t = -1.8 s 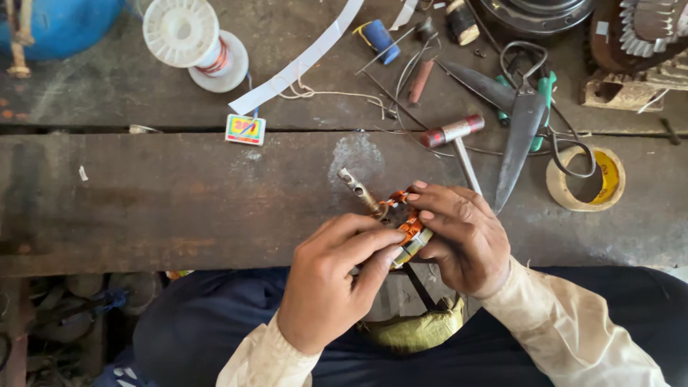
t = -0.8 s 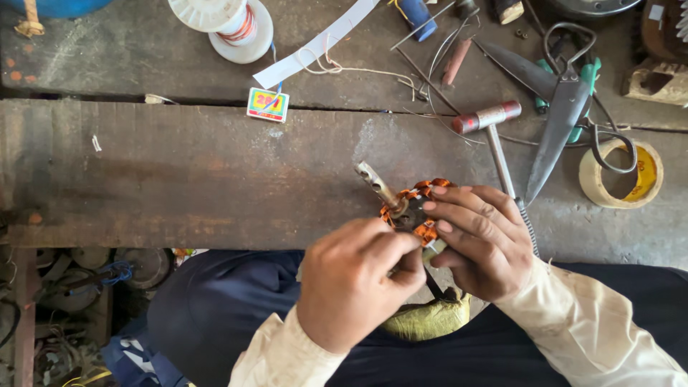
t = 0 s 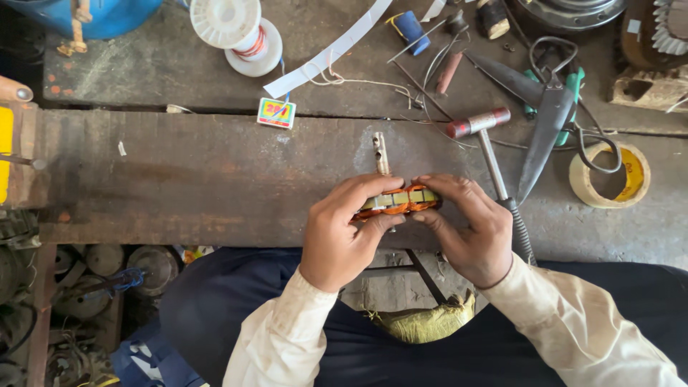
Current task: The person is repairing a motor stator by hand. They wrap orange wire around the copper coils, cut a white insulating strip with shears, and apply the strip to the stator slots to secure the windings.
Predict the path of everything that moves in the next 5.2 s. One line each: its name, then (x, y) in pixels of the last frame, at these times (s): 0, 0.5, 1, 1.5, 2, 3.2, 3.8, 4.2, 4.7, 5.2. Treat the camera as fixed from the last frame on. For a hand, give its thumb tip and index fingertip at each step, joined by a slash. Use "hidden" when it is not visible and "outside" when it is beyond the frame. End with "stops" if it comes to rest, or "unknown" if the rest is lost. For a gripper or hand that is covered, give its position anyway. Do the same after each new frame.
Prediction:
round motor stator with orange copper coils: (397, 202) (408, 200) (433, 207) (424, 197) (421, 202) (428, 199) (429, 204) (426, 204) (429, 205) (431, 195)
left hand: (399, 217)/(394, 180) (408, 213)/(405, 183) (383, 193)/(403, 164) (416, 214)/(411, 175) (422, 217)/(417, 179) (426, 211)/(425, 199) (430, 212)/(425, 205) (430, 212)/(421, 205) (422, 211)/(427, 204) (434, 208)/(430, 198)
right hand: (417, 214)/(427, 178) (426, 211)/(438, 176) (466, 175)/(453, 150) (442, 202)/(455, 164) (452, 211)/(452, 205) (436, 217)/(453, 214) (440, 222)/(454, 224) (437, 226)/(452, 224) (442, 219)/(458, 224) (435, 215)/(455, 210)

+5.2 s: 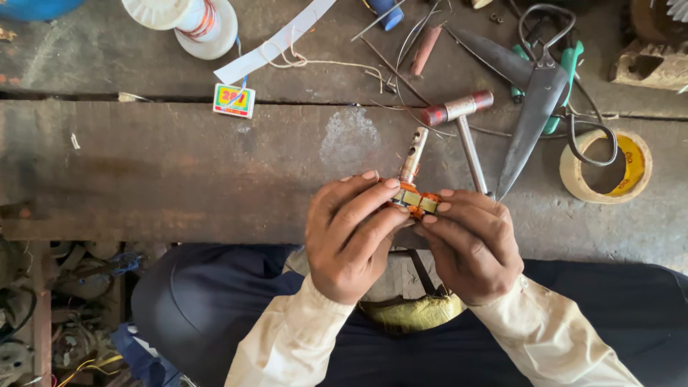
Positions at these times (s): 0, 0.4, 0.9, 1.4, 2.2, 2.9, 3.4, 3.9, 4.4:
round motor stator with orange copper coils: (406, 200) (402, 204) (397, 214) (398, 210) (405, 207) (413, 194) (418, 193) (415, 181) (412, 176)
left hand: (409, 216)/(400, 208) (401, 218)/(398, 208) (386, 231)/(391, 238) (393, 224)/(388, 217) (401, 215)/(403, 213) (405, 204)/(410, 204) (412, 205)/(418, 202) (407, 193)/(408, 191) (407, 190)/(408, 184)
right hand: (414, 219)/(433, 218) (410, 227)/(424, 224) (411, 234)/(415, 233) (415, 233)/(421, 230) (418, 223)/(432, 225) (407, 221)/(443, 200) (422, 204)/(445, 200) (418, 197)/(442, 191) (417, 196)/(434, 186)

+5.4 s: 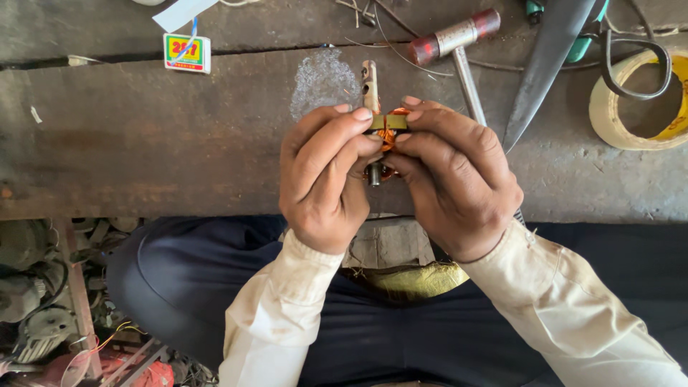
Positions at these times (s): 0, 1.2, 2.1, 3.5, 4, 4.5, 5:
round motor stator with orange copper coils: (382, 126) (397, 149) (405, 149) (407, 178) (396, 179) (420, 190) (435, 195)
large metal shears: (564, 16) (564, 16) (564, 16) outside outside outside (680, 356)
left hand: (370, 141)/(369, 134) (408, 171)/(410, 163) (405, 180)/(432, 170) (412, 222)/(399, 132) (427, 213)/(365, 106) (482, 248)/(387, 102) (492, 239)/(425, 128)
right hand: (391, 150)/(401, 138) (402, 162)/(430, 146) (534, 100)/(529, 86) outside outside outside outside

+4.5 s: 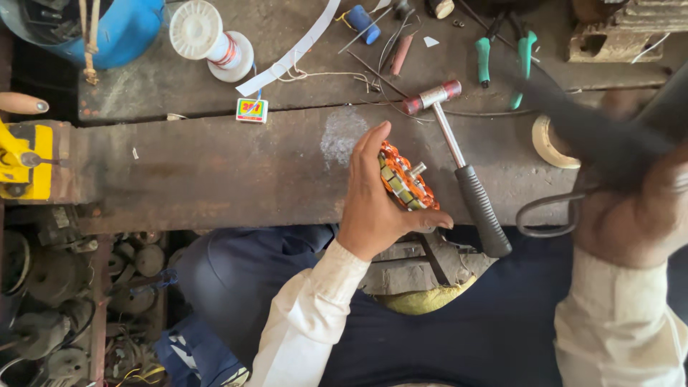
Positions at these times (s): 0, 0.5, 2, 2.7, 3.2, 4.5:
round motor stator with orange copper coils: (404, 182) (415, 185) (420, 188) stops
large metal shears: (623, 156) (577, 270) (501, 280) (501, 282) (488, 288) (502, 284)
left hand: (451, 225)/(381, 125) (458, 221)/(404, 140) (462, 220)/(412, 142) stops
right hand: (663, 171)/(627, 125) (595, 306)/(595, 262) (489, 317)/(481, 290) (486, 325)/(479, 294) (472, 319)/(465, 301) (495, 314)/(492, 288)

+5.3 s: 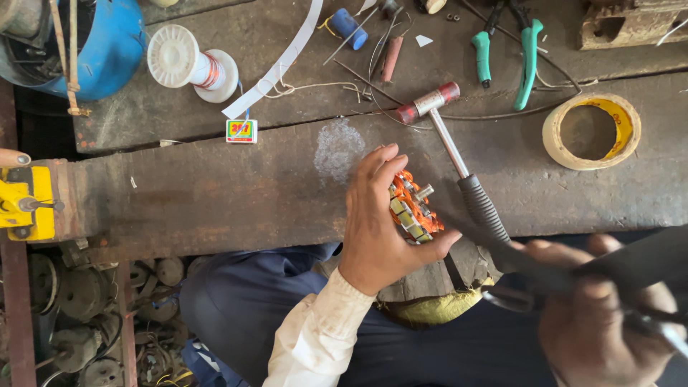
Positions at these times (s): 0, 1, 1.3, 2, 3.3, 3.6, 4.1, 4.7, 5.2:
round motor stator with orange copper coils: (411, 206) (402, 188) (409, 192) (410, 187) (414, 188) (409, 183) (381, 192) (366, 198) (366, 198)
large metal shears: (581, 279) (500, 106) (500, 106) (500, 106) (500, 106) (500, 106) (500, 106) (500, 106) (535, 82)
long white insulating strip: (285, 60) (285, 60) (285, 60) (285, 60) (285, 60) (285, 60) (285, 60) (285, 60) (316, 35)
left hand: (453, 235)/(400, 157) (403, 207)/(395, 164) (405, 211)/(405, 170) (411, 201)/(392, 190) (406, 198)/(405, 194) (401, 194)/(397, 191) (366, 191)/(355, 188) (356, 204)/(299, 173) (273, 118)/(254, 101)
right hand: (600, 293)/(603, 266) (434, 195)/(430, 177) (427, 203)/(429, 191) (426, 203)/(430, 193) (440, 190)/(436, 189) (445, 187)/(432, 187) (405, 181)/(392, 177) (512, 126)/(521, 93) (570, 105)/(577, 90)

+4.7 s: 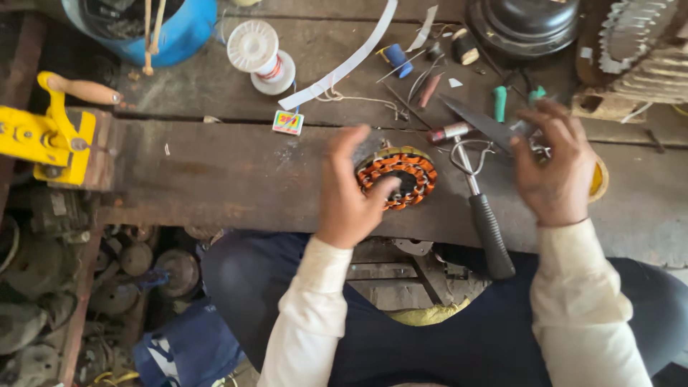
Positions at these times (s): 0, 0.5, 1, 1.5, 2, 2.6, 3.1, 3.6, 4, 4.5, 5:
large metal shears: (511, 138) (520, 128) (520, 127) (441, 182) (446, 180) (446, 180) (431, 187) (422, 185) (426, 188) (437, 187) (427, 193)
long white insulating strip: (354, 61) (359, 55) outside (494, 42) (484, 81) (422, 49) (369, 21) (362, 17) (372, 19) (409, 37) (386, 52)
left hand: (394, 175)/(360, 135) (310, 105)/(299, 86) (408, 102)/(426, 82) (484, 179)/(505, 120) (426, 145)/(471, 99) (398, 119)/(411, 96) (390, 103)/(386, 70) (384, 109)/(375, 66) (387, 110)/(380, 65) (415, 140)/(415, 96) (395, 113)/(384, 56)
right hand: (514, 145)/(524, 122) (541, 150)/(548, 140) (528, 153)/(551, 141) (466, 218)/(484, 174) (448, 228)/(475, 171) (447, 237)/(421, 190) (439, 245)/(409, 199) (404, 247)/(401, 198) (405, 244)/(402, 198) (415, 237)/(411, 190) (408, 245)/(406, 197)

